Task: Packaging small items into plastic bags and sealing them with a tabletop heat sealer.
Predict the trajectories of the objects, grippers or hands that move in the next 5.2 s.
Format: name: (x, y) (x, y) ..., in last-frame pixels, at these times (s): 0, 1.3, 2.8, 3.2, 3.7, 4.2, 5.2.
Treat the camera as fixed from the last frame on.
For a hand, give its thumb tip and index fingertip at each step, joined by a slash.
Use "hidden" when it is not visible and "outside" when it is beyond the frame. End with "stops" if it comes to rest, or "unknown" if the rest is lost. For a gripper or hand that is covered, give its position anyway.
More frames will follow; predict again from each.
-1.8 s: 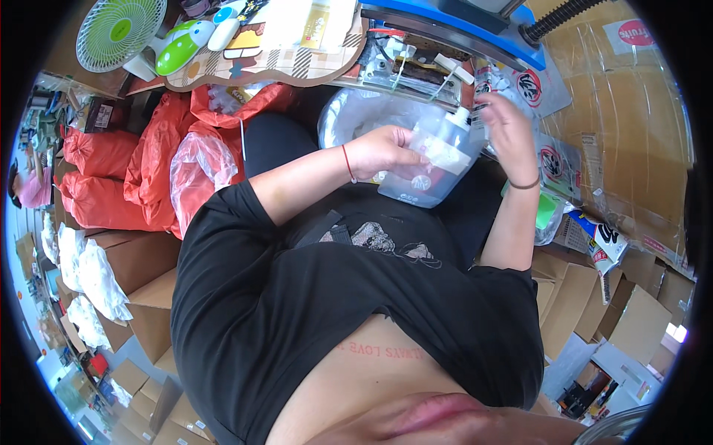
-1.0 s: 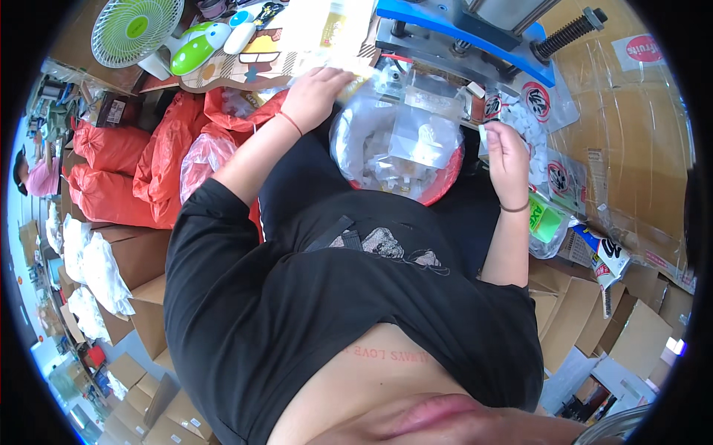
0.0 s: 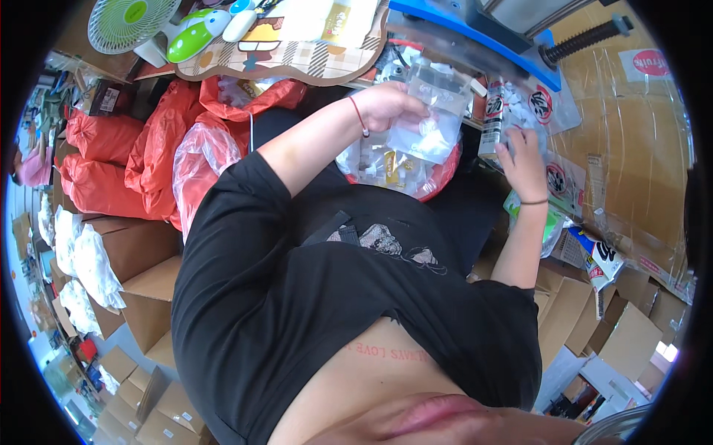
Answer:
clear plastic pouch: hidden hidden (433, 159) (427, 113) (426, 120) hidden hidden
clear plastic pouch: hidden hidden hidden hidden (352, 68) (426, 136) (428, 119)
white plastic spout: hidden hidden hidden hidden (518, 146) (466, 124) hidden
left hand: (430, 111)/(436, 111) (429, 157)/(430, 159) (425, 146)/(426, 150) (427, 109)/(429, 106) (349, 86)/(350, 73) (407, 136)/(398, 135) (430, 108)/(430, 106)
right hand: (502, 144)/(510, 134) (473, 118)/(470, 116) (469, 109)/(462, 106) (494, 158)/(502, 145) (513, 153)/(518, 146) (462, 123)/(468, 110) (484, 141)/(484, 128)

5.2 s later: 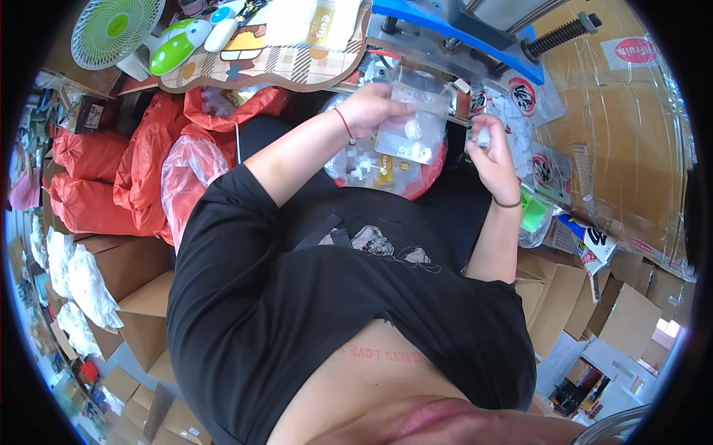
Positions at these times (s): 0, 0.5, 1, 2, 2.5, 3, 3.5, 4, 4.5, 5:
clear plastic pouch: hidden (343, 71) (427, 144) (412, 120) hidden hidden hidden hidden hidden hidden
clear plastic pouch: hidden hidden hidden (325, 71) (417, 128) (436, 158) (414, 121) (414, 122) hidden hidden
clear plastic pouch: hidden hidden hidden hidden hidden hidden hidden (326, 53) (400, 87) (436, 138)
white plastic spout: (482, 137) (471, 127) (451, 107) hidden hidden hidden hidden hidden hidden hidden
white plastic spout: hidden hidden hidden (510, 137) (437, 83) (463, 119) (424, 72) hidden hidden hidden
white plastic spout: hidden hidden hidden hidden hidden hidden (489, 122) (481, 128) (456, 101) (445, 96)
left hand: (414, 107)/(414, 104) (338, 94)/(335, 78) (414, 139)/(412, 142) (333, 89)/(333, 68) (409, 133)/(405, 136) (428, 151)/(427, 157) (417, 118)/(418, 116) (334, 83)/(332, 50) (370, 105)/(371, 108) (412, 140)/(407, 142)
right hand: (470, 136)/(470, 123) (473, 123)/(473, 118) (453, 97)/(447, 99) (510, 134)/(508, 129) (445, 90)/(440, 80) (469, 122)/(463, 112) (482, 131)/(484, 111) (475, 132)/(482, 122) (455, 99)/(453, 99) (454, 97)/(450, 95)

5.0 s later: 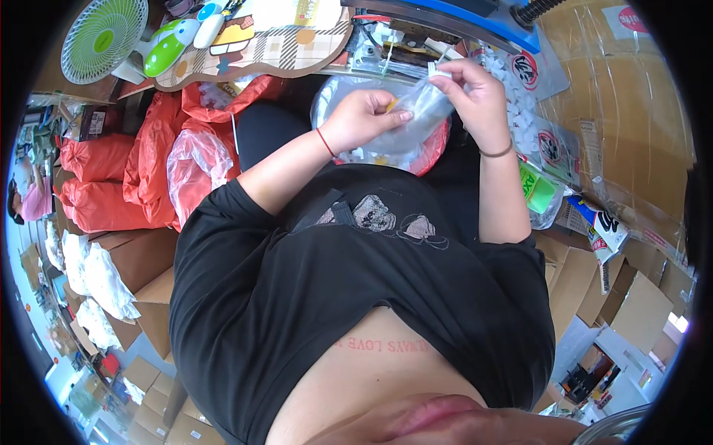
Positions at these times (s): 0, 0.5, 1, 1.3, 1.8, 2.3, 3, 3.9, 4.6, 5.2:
clear plastic pouch: (414, 117) (407, 99) (403, 101) (403, 101) hidden hidden hidden hidden hidden hidden
clear plastic pouch: hidden hidden (308, 36) (371, 63) (423, 138) (409, 95) (407, 92) hidden hidden hidden
clear plastic pouch: hidden hidden hidden hidden hidden hidden (328, 53) (423, 137) (411, 98) (411, 98)
white plastic spout: (437, 72) (419, 44) hidden hidden hidden hidden hidden hidden hidden hidden
white plastic spout: hidden hidden hidden (446, 103) (450, 95) (435, 74) (413, 45) hidden hidden hidden
white plastic spout: hidden hidden hidden hidden hidden hidden (434, 96) (451, 103) hidden hidden
stack of flat pouches: (296, 12) (296, 12) (296, 12) (296, 12) (296, 12) (296, 12) (296, 12) (296, 12) (296, 12) outside
left hand: (406, 119)/(403, 121) (412, 99)/(417, 90) (310, 39)/(308, 20) (340, 74)/(335, 73) (424, 131)/(424, 136) (398, 76)/(390, 72) (329, 70)/(327, 54) (418, 130)/(420, 133) (360, 41)/(348, 37) (308, 19)/outside
right hand: (447, 72)/(443, 71) (494, 105)/(496, 89) (509, 101)/(513, 88) (456, 99)/(451, 96) (450, 90)/(444, 84) (493, 117)/(497, 103) (437, 97)/(439, 91) (453, 94)/(445, 90) (493, 129)/(502, 121) (498, 111)/(503, 105)

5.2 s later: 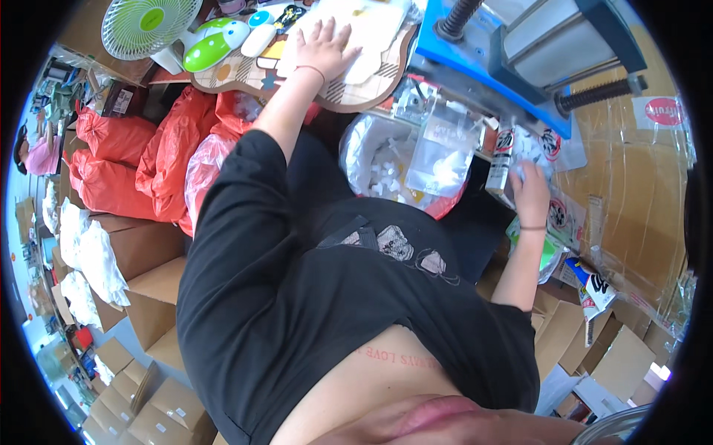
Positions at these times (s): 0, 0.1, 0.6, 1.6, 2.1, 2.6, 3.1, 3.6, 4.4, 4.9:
clear plastic pouch: hidden hidden hidden hidden (416, 131) (446, 191) (437, 151) (437, 151) hidden hidden
clear plastic pouch: hidden hidden hidden hidden hidden hidden hidden (424, 135) (442, 145) (439, 154)
white plastic spout: hidden (518, 160) (476, 150) hidden hidden hidden hidden hidden hidden hidden
white plastic spout: hidden hidden hidden hidden (458, 159) (476, 156) hidden hidden hidden hidden
stack of flat pouches: (351, 33) (342, 39) (337, 59) stops
left hand: (356, 53)/(344, 28) (355, 45)/(338, 14) (411, 145)/(403, 143) (393, 87)/(386, 76) (390, 135)/(383, 132) (450, 197)/(453, 197) (391, 72)/(367, 49) (391, 135)/(388, 134) (442, 140)/(445, 139) (364, 112)/(367, 86)
right hand: (516, 173)/(521, 167) (516, 164)/(520, 158) (486, 151)/(484, 140) (517, 177)/(520, 164) (467, 158)/(466, 150) (487, 157)/(482, 146) (512, 171)/(515, 156) (471, 163)/(471, 155) (510, 160)/(511, 149) (519, 175)/(521, 166)

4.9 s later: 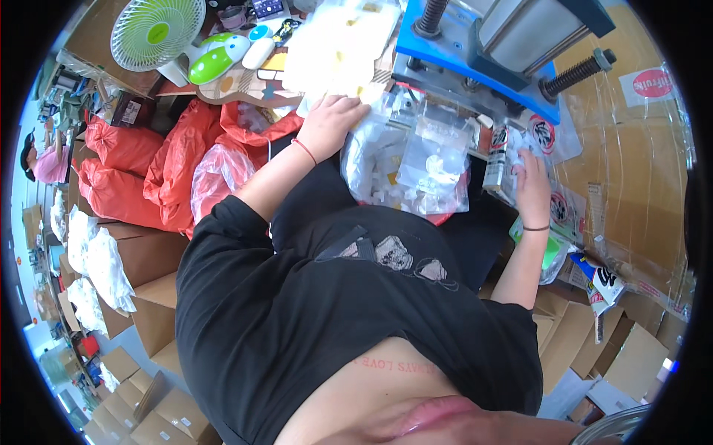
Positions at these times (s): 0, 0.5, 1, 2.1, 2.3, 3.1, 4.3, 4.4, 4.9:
clear plastic pouch: (345, 100) (440, 160) (454, 194) (432, 153) (432, 153) hidden hidden hidden hidden
clear plastic pouch: hidden hidden hidden (327, 68) (343, 100) (443, 192) hidden hidden hidden
clear plastic pouch: hidden hidden hidden hidden hidden hidden (439, 164) (441, 182) (434, 150)
white plastic spout: (517, 159) (453, 133) (487, 160) hidden hidden hidden hidden hidden hidden
white plastic spout: hidden hidden hidden (517, 179) (523, 172) (472, 151) hidden hidden hidden
white plastic spout: hidden hidden hidden hidden hidden hidden (455, 132) (465, 154) hidden
left hand: (360, 117)/(361, 91) (427, 165)/(419, 168) (446, 192)/(450, 192) (362, 79)/(346, 61) (359, 118)/(362, 97) (448, 194)/(452, 198) (422, 163)/(419, 166) (435, 181)/(436, 183) (428, 133)/(425, 128)
right hand: (518, 171)/(519, 162) (470, 134)/(470, 135) (492, 155)/(490, 159) (512, 182)/(519, 171) (515, 177)/(523, 168) (499, 146)/(499, 139) (463, 128)/(458, 129) (468, 146)/(463, 141) (499, 183)/(503, 172)

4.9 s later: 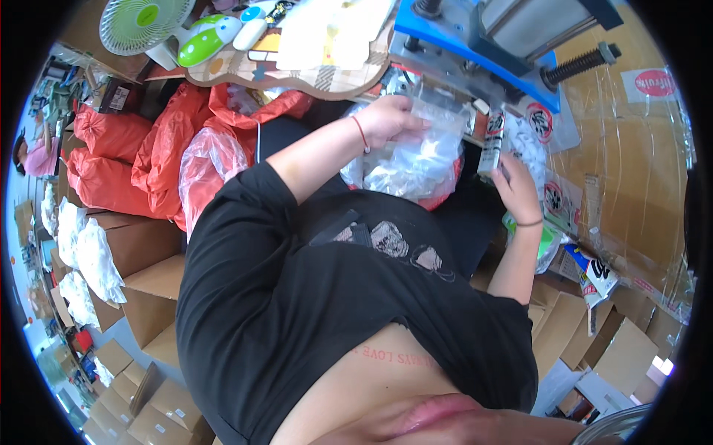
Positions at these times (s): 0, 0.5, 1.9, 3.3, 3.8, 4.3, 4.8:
clear plastic pouch: hidden (347, 82) (429, 135) hidden hidden hidden hidden
clear plastic pouch: hidden hidden hidden hidden (344, 82) (438, 148) (429, 133)
white plastic spout: hidden hidden hidden hidden (509, 149) (454, 116) hidden
left hand: (423, 118)/(420, 114) (347, 98)/(343, 77) (420, 109)/(417, 106) (434, 130)/(437, 128) (351, 96)/(350, 74) (422, 159)/(417, 162) (431, 132)/(436, 129)
right hand: (494, 171)/(499, 161) (520, 164)/(526, 161) (520, 155)/(513, 154) (528, 145)/(523, 147) (508, 153)/(510, 148) (467, 119)/(464, 116) (499, 155)/(502, 143)

